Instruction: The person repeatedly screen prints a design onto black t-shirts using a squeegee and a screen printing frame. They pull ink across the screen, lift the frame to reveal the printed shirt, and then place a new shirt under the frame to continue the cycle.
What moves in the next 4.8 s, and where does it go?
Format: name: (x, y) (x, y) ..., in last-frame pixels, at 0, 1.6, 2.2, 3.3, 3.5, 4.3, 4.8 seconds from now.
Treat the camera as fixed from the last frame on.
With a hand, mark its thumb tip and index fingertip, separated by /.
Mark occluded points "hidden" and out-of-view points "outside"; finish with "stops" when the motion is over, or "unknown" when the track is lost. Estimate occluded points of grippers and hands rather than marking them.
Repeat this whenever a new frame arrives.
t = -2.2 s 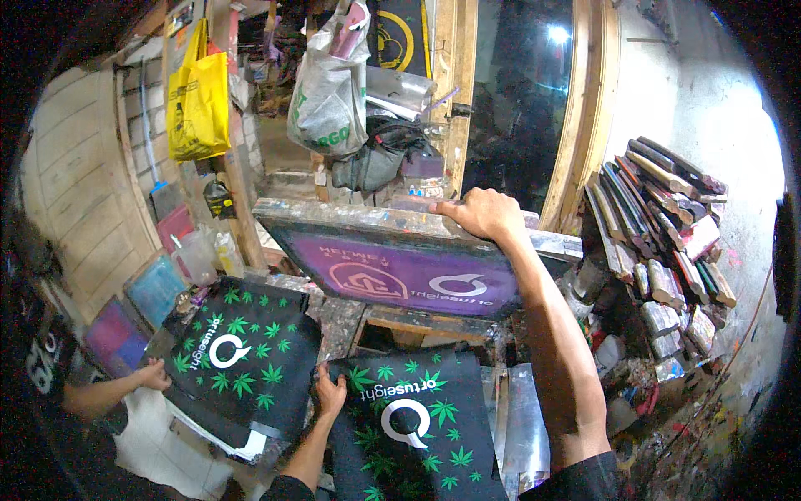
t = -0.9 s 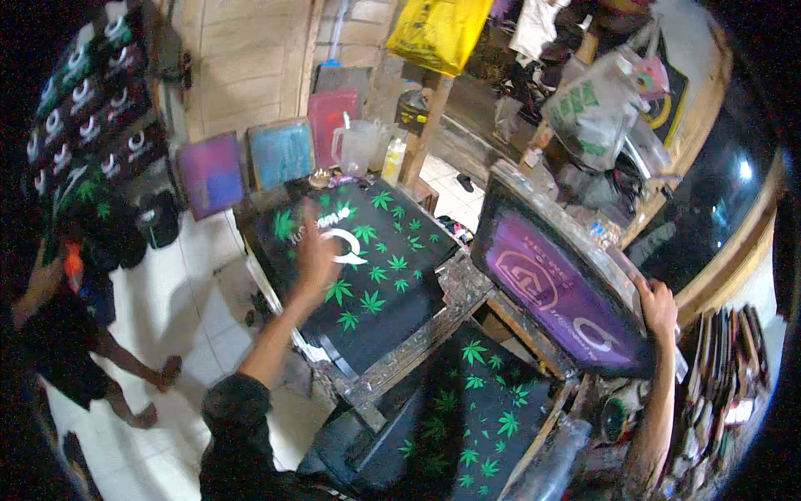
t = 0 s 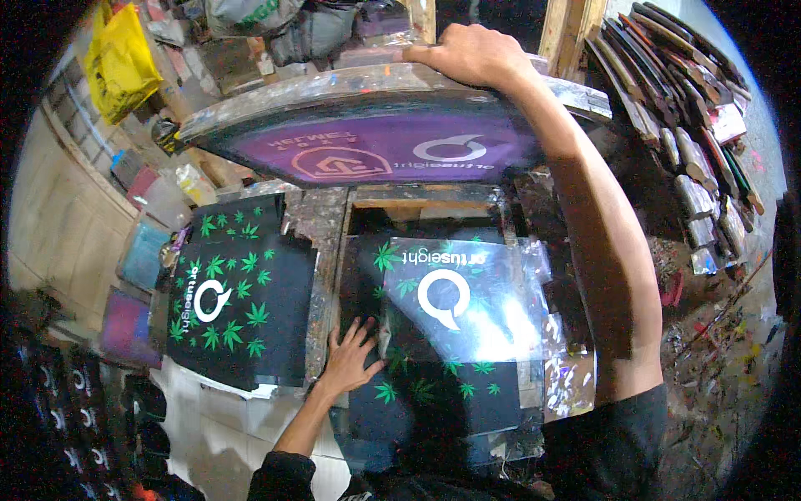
wooden screen printing frame with purple mesh: (382, 135) (387, 247) (392, 281) (395, 285) (394, 280) (399, 287) (393, 283)
wooden-handled squeegee: (425, 55) (454, 239) (445, 322) (448, 332) (442, 293) (442, 341) (447, 332)
black fabric with green leaf print: (436, 338) (414, 412) stops
left hand: (386, 365)/(377, 336) (329, 317)/(314, 297) (341, 368)/(340, 364) (334, 370)/(334, 369) (333, 368)/(331, 365) (331, 367)/(331, 363) (299, 347)/(307, 351)
right hand: (400, 55)/(446, 48) (414, 249)/(453, 216) (442, 318)/(436, 307) (443, 328)/(445, 315) (426, 304)/(439, 283) (435, 339)/(438, 329) (412, 338)/(453, 324)

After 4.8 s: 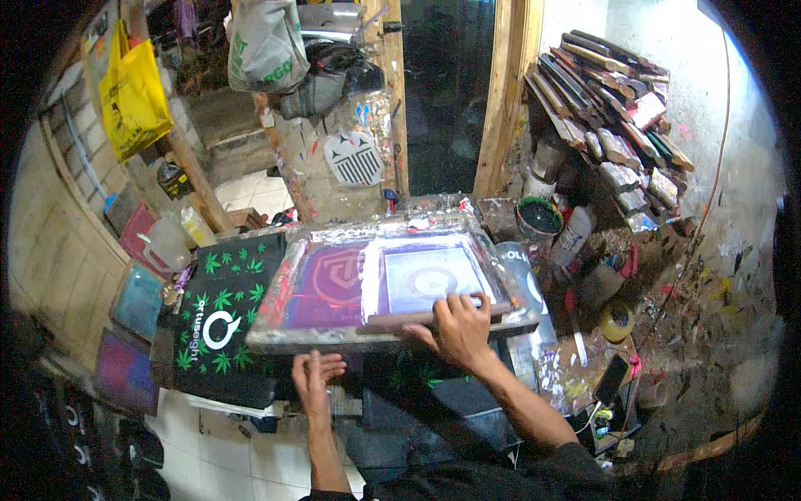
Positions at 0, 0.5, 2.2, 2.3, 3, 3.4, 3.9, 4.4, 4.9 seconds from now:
wooden screen printing frame with purple mesh: (390, 283) (388, 192) (367, 169) (368, 170) (373, 178) (370, 170) (376, 173) (373, 178) (370, 179)
wooden-handled squeegee: (438, 318) (422, 153) hidden hidden hidden hidden hidden hidden (389, 110)
black fabric with green leaf print: (432, 382) (429, 314) (406, 340) (407, 339) (411, 334) (391, 316) (351, 299) (232, 334) (232, 334)
black fabric with green leaf print: hidden hidden hidden hidden hidden hidden (221, 340) (418, 338) (416, 333)
left hand: (312, 352)/(319, 357) (502, 355)/(501, 331) (316, 332)/(301, 328) (316, 332)/(302, 329) (338, 301)/(329, 293) (321, 272)/(305, 262) (239, 286)/(223, 281) (333, 340)/(309, 321) (497, 356)/(497, 330)
right hand: (411, 326)/(442, 312) (389, 154)/(434, 156) (385, 84)/(410, 81) (386, 86)/(410, 86) (394, 92)/(420, 83) (392, 95)/(430, 91) (402, 92)/(438, 88) (414, 103)/(413, 97) (371, 115)/(407, 103)

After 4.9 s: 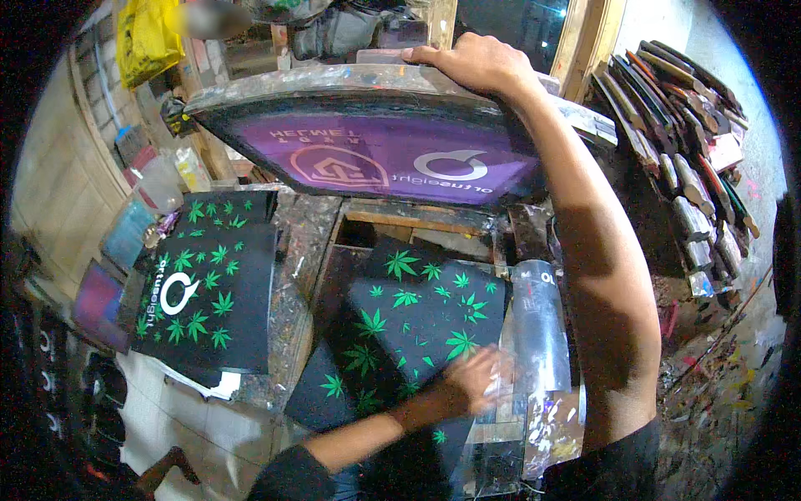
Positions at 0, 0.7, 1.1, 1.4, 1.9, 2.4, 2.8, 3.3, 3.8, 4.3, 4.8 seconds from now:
wooden screen printing frame with purple mesh: (388, 144) (395, 149) (390, 134) (381, 131) (390, 135) (375, 209) (376, 301) (376, 305) (380, 306) (385, 309) (386, 292)
wooden-handled squeegee: (432, 59) (440, 71) (421, 44) (424, 45) (428, 46) (449, 168) (433, 357) (436, 257) (433, 264) (427, 334) (432, 350)
black fabric with green leaf print: (407, 344) (425, 347) (419, 342) (418, 342) (422, 343) (395, 425) stops
left hand: (494, 397)/(503, 366) (380, 379)/(374, 350) (355, 381)/(354, 349) (355, 381)/(352, 351) (355, 386)/(355, 352) (363, 321)/(344, 289) (320, 380)/(315, 377) (314, 389)/(310, 382) (316, 390)/(315, 387) (310, 395)/(307, 391) (280, 362)/(291, 362)
right hand: (405, 56)/(457, 59) (406, 63)/(453, 59) (413, 41)/(460, 45) (412, 34)/(449, 35) (412, 45)/(456, 48) (415, 173)/(466, 169) (424, 361)/(424, 345) (415, 266)/(433, 251) (411, 274)/(426, 257) (414, 333)/(424, 322) (401, 348)/(444, 339)

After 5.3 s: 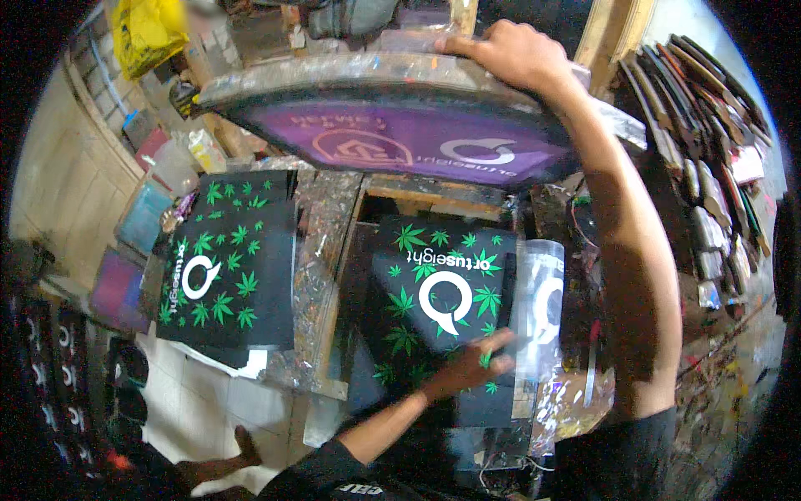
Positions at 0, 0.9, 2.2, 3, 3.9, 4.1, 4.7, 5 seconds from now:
wooden screen printing frame with purple mesh: (407, 129) (418, 104) (417, 104) (424, 107) (403, 115) (400, 114) (397, 124) (403, 116)
wooden-handled squeegee: (457, 44) hidden hidden hidden (455, 29) (459, 32) (458, 29) (460, 20)
clear plastic film with white logo: (541, 307) (541, 307) (541, 307) (541, 307) (541, 307) (541, 307) (473, 309) (460, 306)
black fabric with green leaf print: (436, 313) (439, 323) (190, 259) stops
black fabric with green leaf print: hidden hidden (235, 290) (230, 289) (232, 275) (231, 279) (355, 330) (375, 334)
left hand: (501, 358)/(494, 321) (378, 310)/(359, 296) (238, 275)/(229, 273) (262, 270)/(247, 266) (247, 275)/(244, 250) (232, 262)/(235, 241) (408, 362)/(397, 343) (309, 406)/(306, 404)
right hand: (436, 47)/(496, 53) (479, 23)/(499, 21) (466, 28)/(502, 36) (481, 28)/(517, 34) (447, 30)/(489, 38) (440, 30)/(489, 38) (448, 42)/(477, 31) (470, 25)/(467, 26)

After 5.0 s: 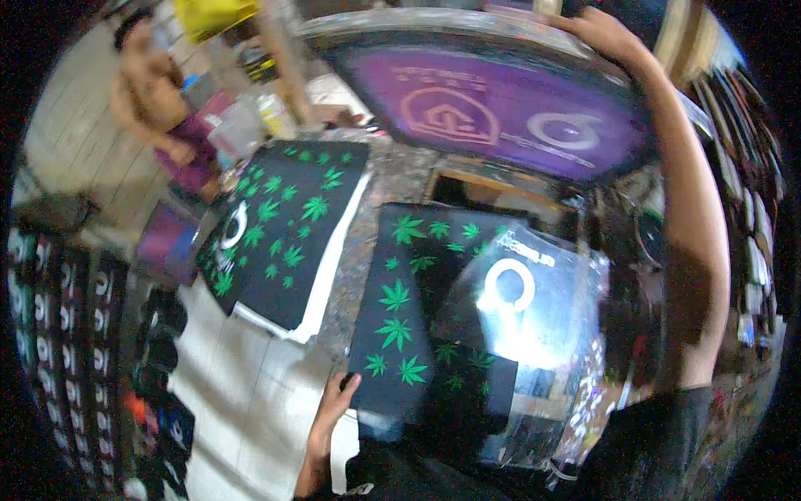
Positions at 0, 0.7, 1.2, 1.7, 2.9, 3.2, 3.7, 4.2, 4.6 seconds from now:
wooden screen printing frame with purple mesh: (486, 103) (494, 106) (498, 100) (496, 102) (461, 266) stops
wooden-handled squeegee: (551, 18) (552, 36) (548, 29) (546, 31) (483, 338) (497, 282) (491, 320) (511, 240) (487, 335)
black fabric with green leaf print: (432, 313) (491, 295) (498, 310) (504, 312) (471, 368) stops
left hand: (355, 375)/(352, 374) (415, 311)/(411, 277) (421, 328)/(417, 293) (447, 334)/(439, 301) (446, 331)/(450, 316) (458, 275)/(464, 267) (463, 321)/(460, 295) (494, 243)/(480, 221) (460, 342)/(453, 310)
right hand: (561, 25)/(556, 24) (538, 34)/(572, 43) (541, 24)/(570, 25) (534, 29)/(565, 37) (519, 351)/(516, 337) (523, 295)/(526, 287) (531, 332)/(532, 322) (537, 259)/(546, 247) (521, 352)/(532, 344)

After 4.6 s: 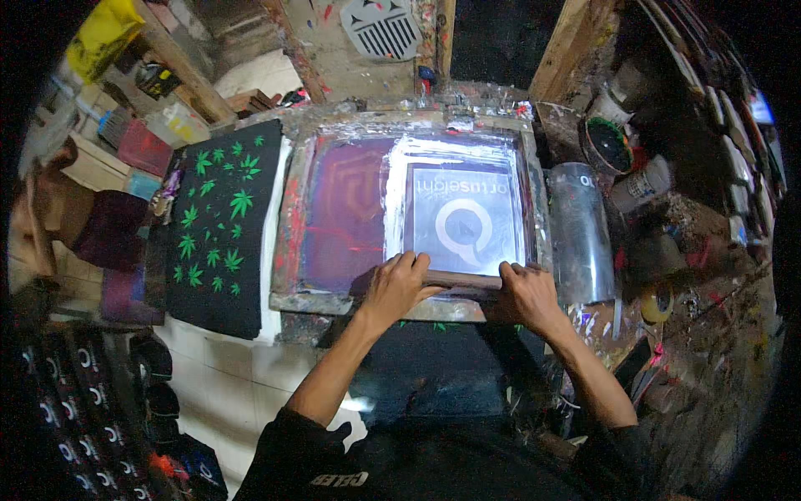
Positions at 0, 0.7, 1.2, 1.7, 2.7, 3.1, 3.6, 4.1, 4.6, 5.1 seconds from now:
wooden screen printing frame with purple mesh: (411, 213) (400, 163) (394, 57) (390, 56) (420, 33) (415, 30) (413, 34) (422, 55) (422, 199) (416, 205)
wooden-handled squeegee: (461, 281) (472, 165) outside outside outside outside outside outside (485, 257) (481, 175)
clear plastic film with white logo: (579, 232) (579, 232) (579, 232) (579, 232) (579, 232) (579, 232) (579, 232) (538, 219) (627, 238) (627, 238)
black fabric with green leaf print: (451, 351) (451, 351) (452, 250) (301, 250) (241, 236) stops
black fabric with green leaf print: (219, 228) (219, 228) (219, 228) (219, 228) (477, 243) (476, 242) (477, 242) (464, 338) stops
left hand: (434, 296)/(416, 263) (336, 223)/(299, 207) (400, 150)/(395, 130) (179, 258)/(175, 259) (420, 300)/(416, 261) (424, 299)/(414, 261) (425, 301)/(412, 258) (503, 239)/(492, 206) (370, 295)/(369, 297) (369, 302)/(370, 304)
right hand: (502, 290)/(512, 278) (477, 185)/(535, 173) outside outside outside outside outside outside (485, 259)/(485, 246) (466, 184)/(478, 169)

